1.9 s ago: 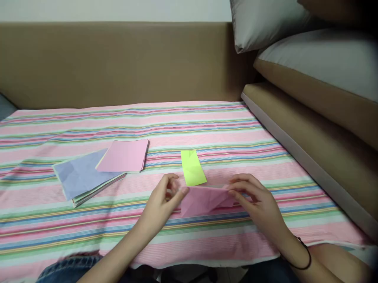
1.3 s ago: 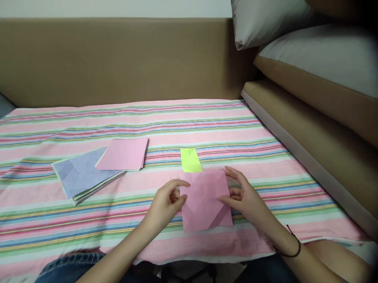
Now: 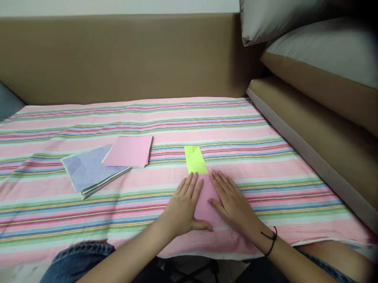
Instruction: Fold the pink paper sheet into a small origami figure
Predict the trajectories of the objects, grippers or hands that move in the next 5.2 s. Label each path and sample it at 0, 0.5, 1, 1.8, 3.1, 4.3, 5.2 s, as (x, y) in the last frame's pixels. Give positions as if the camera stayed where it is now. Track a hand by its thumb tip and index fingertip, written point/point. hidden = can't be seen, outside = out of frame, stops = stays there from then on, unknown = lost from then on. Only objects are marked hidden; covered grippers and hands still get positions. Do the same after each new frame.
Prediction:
creased pink paper sheet: (208, 201) (208, 201) (212, 199) (215, 195) (219, 211) (198, 235) (218, 207)
left hand: (214, 233)/(205, 180) (210, 221)/(202, 180) (194, 194)/(188, 168) (190, 182)/(192, 183) (199, 204)/(197, 211) (207, 211)/(195, 225) (194, 192)/(187, 204)
right hand: (209, 199)/(209, 175) (210, 198)/(213, 173) (228, 187)/(226, 168) (233, 181)/(228, 181) (230, 186)/(230, 192) (210, 206)/(211, 212) (230, 185)/(231, 192)

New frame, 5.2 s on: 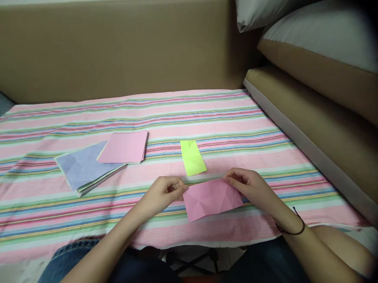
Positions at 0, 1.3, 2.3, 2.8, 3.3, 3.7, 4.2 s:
creased pink paper sheet: (213, 199) (209, 195) (208, 195) (209, 194) stops
left hand: (189, 186)/(182, 198) (193, 194)/(193, 180) (197, 197)/(208, 187) (204, 205)/(212, 187) (199, 195)/(203, 193) (198, 193)/(202, 191) (207, 207)/(212, 192)
right hand: (225, 178)/(225, 184) (220, 186)/(219, 181) (214, 204)/(207, 195) (219, 202)/(214, 196) (220, 195)/(214, 194) (221, 198)/(211, 190) (219, 191)/(208, 188)

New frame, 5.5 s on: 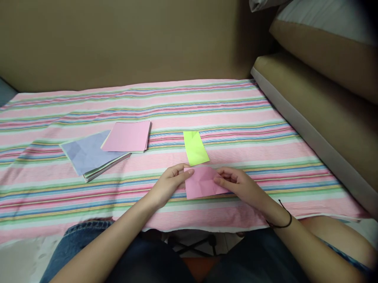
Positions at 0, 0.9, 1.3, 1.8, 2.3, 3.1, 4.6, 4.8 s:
creased pink paper sheet: (205, 182) (215, 201) (223, 195) (217, 203) (208, 188) (206, 186) (206, 182) (203, 180)
left hand: (195, 170)/(197, 173) (212, 196)/(208, 208) (217, 197)/(209, 208) (216, 195)/(212, 210) (205, 182)/(201, 196) (200, 177)/(206, 179) (197, 181)/(196, 177) (192, 178)/(192, 165)
right hand: (215, 178)/(213, 182) (209, 185)/(207, 194) (220, 176)/(220, 185) (210, 182)/(209, 189) (213, 185)/(208, 174) (212, 186)/(208, 183) (220, 178)/(214, 176) (223, 173)/(218, 173)

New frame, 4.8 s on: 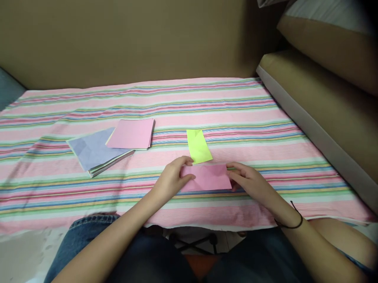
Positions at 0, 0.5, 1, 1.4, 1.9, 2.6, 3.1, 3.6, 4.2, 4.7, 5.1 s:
creased pink paper sheet: (206, 178) (205, 180) (202, 178) (203, 176) (203, 179) (205, 186) (206, 186) (208, 187) (201, 187) (197, 186) (201, 182)
left hand: (194, 176)/(195, 163) (195, 179)/(206, 178) (192, 189)/(201, 176) (188, 168)/(187, 177) (189, 171)/(182, 182) (200, 193)/(206, 177) (201, 194)/(208, 186) (204, 192)/(210, 182) (201, 194)/(201, 176) (191, 187)/(191, 176) (192, 175)/(193, 172)
right hand: (226, 172)/(221, 171) (222, 178)/(212, 171) (217, 182)/(211, 170) (221, 175)/(215, 171) (226, 173)/(218, 174) (219, 185)/(208, 178) (218, 186)/(210, 185) (215, 188)/(208, 184) (213, 190)/(205, 182) (210, 187)/(208, 180) (212, 174)/(206, 171)

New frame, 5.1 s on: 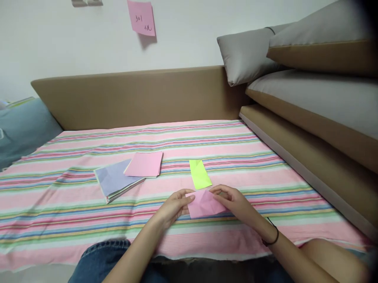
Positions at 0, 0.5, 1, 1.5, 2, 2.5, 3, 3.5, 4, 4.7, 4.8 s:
creased pink paper sheet: (205, 204) (207, 208) (217, 217) (214, 227) (212, 232) (203, 211) (204, 211) (206, 203) (212, 207) (207, 211) (206, 211)
left hand: (197, 196)/(198, 195) (203, 201)/(205, 209) (209, 213)/(204, 228) (213, 218)/(200, 228) (212, 219)/(198, 230) (203, 201)/(199, 206) (200, 198)/(195, 205) (198, 197)/(196, 203) (200, 210)/(201, 213) (202, 202)/(205, 208) (203, 203)/(205, 210)
right hand: (213, 195)/(209, 194) (215, 198)/(210, 200) (213, 201)/(212, 204) (209, 206)/(210, 213) (207, 212)/(207, 217) (211, 206)/(213, 205) (215, 195)/(217, 201) (211, 203)/(207, 205) (224, 212)/(216, 211) (211, 212)/(207, 209) (211, 212)/(207, 210)

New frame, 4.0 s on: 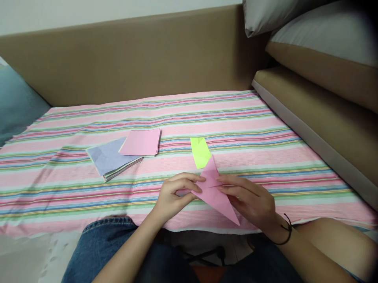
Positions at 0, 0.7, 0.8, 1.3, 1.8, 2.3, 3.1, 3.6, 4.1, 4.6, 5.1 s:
creased pink paper sheet: (214, 189) (207, 192) (207, 193) (210, 191) (214, 188) (207, 183) (210, 195) (208, 200) (208, 194) (211, 183) (213, 188)
left hand: (200, 192)/(201, 195) (202, 183)/(205, 188) (203, 184)/(205, 190) (202, 183)/(203, 190) (206, 185)/(203, 180) (204, 190)/(203, 169) (202, 206)/(209, 183) (207, 191)/(208, 184) (202, 185)/(207, 177) (199, 189)/(201, 172) (202, 190)/(203, 184)
right hand: (227, 193)/(217, 193) (212, 194)/(207, 190) (212, 195)/(208, 191) (214, 189)/(208, 185) (213, 190)/(210, 182) (212, 186)/(211, 191) (219, 190)/(214, 184) (210, 192)/(205, 192) (218, 185)/(208, 179) (224, 186)/(213, 171) (225, 193)/(212, 174)

